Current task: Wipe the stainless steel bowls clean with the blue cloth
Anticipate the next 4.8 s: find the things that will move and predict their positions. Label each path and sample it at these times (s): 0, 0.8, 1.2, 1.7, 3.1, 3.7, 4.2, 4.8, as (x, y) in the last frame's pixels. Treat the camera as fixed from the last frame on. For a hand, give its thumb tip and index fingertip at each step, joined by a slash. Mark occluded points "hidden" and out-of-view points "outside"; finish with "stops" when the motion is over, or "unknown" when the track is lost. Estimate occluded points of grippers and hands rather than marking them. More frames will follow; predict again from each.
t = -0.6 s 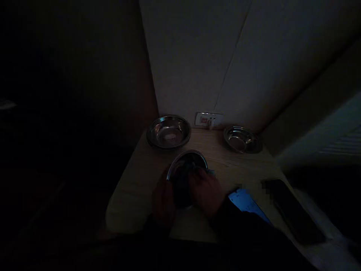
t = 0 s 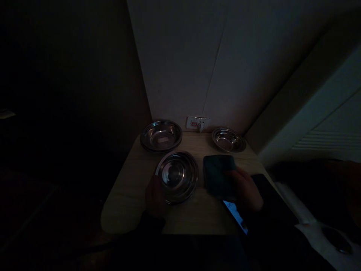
blue cloth: (172, 184) (165, 187) (190, 167) (169, 193) (184, 191) (195, 188) (195, 184) (195, 183)
left hand: (157, 176)/(161, 170) (150, 174)/(159, 175) (152, 170)/(166, 176) (151, 172)/(159, 177) (153, 175)/(163, 174) (157, 177)/(166, 169) (158, 177)/(168, 170) (155, 174)/(165, 174)

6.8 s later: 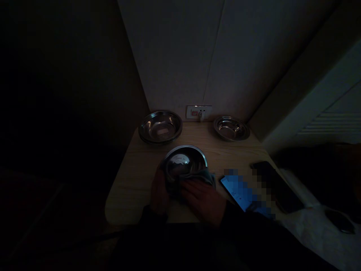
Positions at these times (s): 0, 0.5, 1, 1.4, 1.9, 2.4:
blue cloth: (193, 181) (197, 180) (195, 182) (183, 183) stops
left hand: (159, 168)/(166, 163) (161, 169)/(168, 158) (161, 169)/(169, 161) (158, 169)/(168, 165) (158, 166)/(169, 163) (163, 161)/(171, 160)
right hand: (185, 198)/(178, 191) (187, 198)/(182, 187) (183, 199)/(178, 190) (175, 199)/(167, 186) (176, 200)/(169, 190) (173, 201)/(167, 189)

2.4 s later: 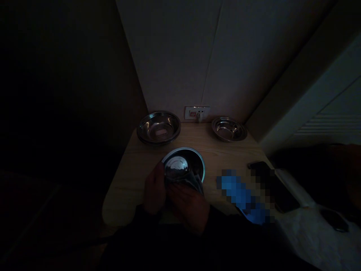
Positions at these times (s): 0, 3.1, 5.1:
blue cloth: (183, 183) (192, 183) (179, 169)
left hand: (162, 161)/(170, 161) (160, 166)/(169, 167) (162, 170)/(166, 166)
right hand: (172, 202)/(166, 190) (183, 201)/(177, 190) (175, 178)/(169, 165)

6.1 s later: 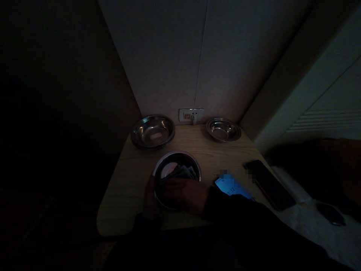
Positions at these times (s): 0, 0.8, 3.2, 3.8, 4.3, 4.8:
blue cloth: (178, 178) (173, 174) (177, 197) (181, 201) (168, 190) (172, 190)
right hand: (170, 196)/(161, 195) (164, 185)/(156, 181) (174, 202)/(163, 194) (176, 223)/(167, 203) (176, 195)/(170, 179) (174, 204)/(166, 191)

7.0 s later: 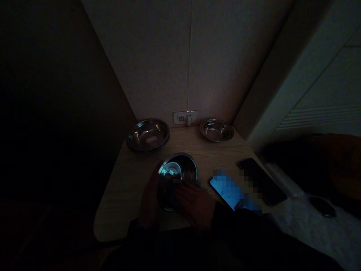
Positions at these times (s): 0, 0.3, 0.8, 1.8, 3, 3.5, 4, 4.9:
blue cloth: (178, 190) (173, 194) (192, 166) (192, 167) (160, 190) (167, 166) (155, 187) (162, 193)
left hand: (156, 172)/(163, 164) (157, 170)/(164, 164) (164, 169)/(171, 162) (164, 169)/(172, 169) (149, 173)/(166, 175) (157, 174)/(164, 175) (143, 173)/(164, 173) (154, 175)/(166, 174)
right hand: (178, 208)/(171, 193) (173, 207)/(166, 194) (187, 182)/(179, 177) (185, 183)/(179, 181) (158, 192)/(150, 186) (165, 167)/(159, 164) (157, 194)/(145, 192) (162, 194)/(151, 192)

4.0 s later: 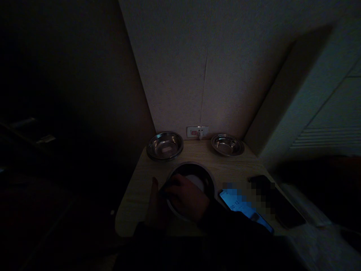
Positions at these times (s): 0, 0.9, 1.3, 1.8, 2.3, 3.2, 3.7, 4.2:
stainless steel bowl: (190, 191) (189, 188) (186, 187) (190, 188) (186, 186) (185, 193) (186, 196) (188, 199)
blue cloth: (169, 192) (175, 198) (181, 187) (178, 194) (182, 198) (179, 181) (174, 178) (195, 179)
left hand: (160, 178)/(177, 180) (168, 182)/(179, 182) (170, 181)/(182, 179) (171, 181)/(181, 181) (165, 178)/(174, 181) (166, 182)/(173, 185) unknown
right hand: (171, 198)/(161, 195) (175, 199)/(165, 196) (178, 188)/(172, 184) (179, 196)/(174, 192) (185, 206)/(178, 204) (174, 187)/(172, 185) (173, 190)/(166, 182) (191, 172)/(185, 168)

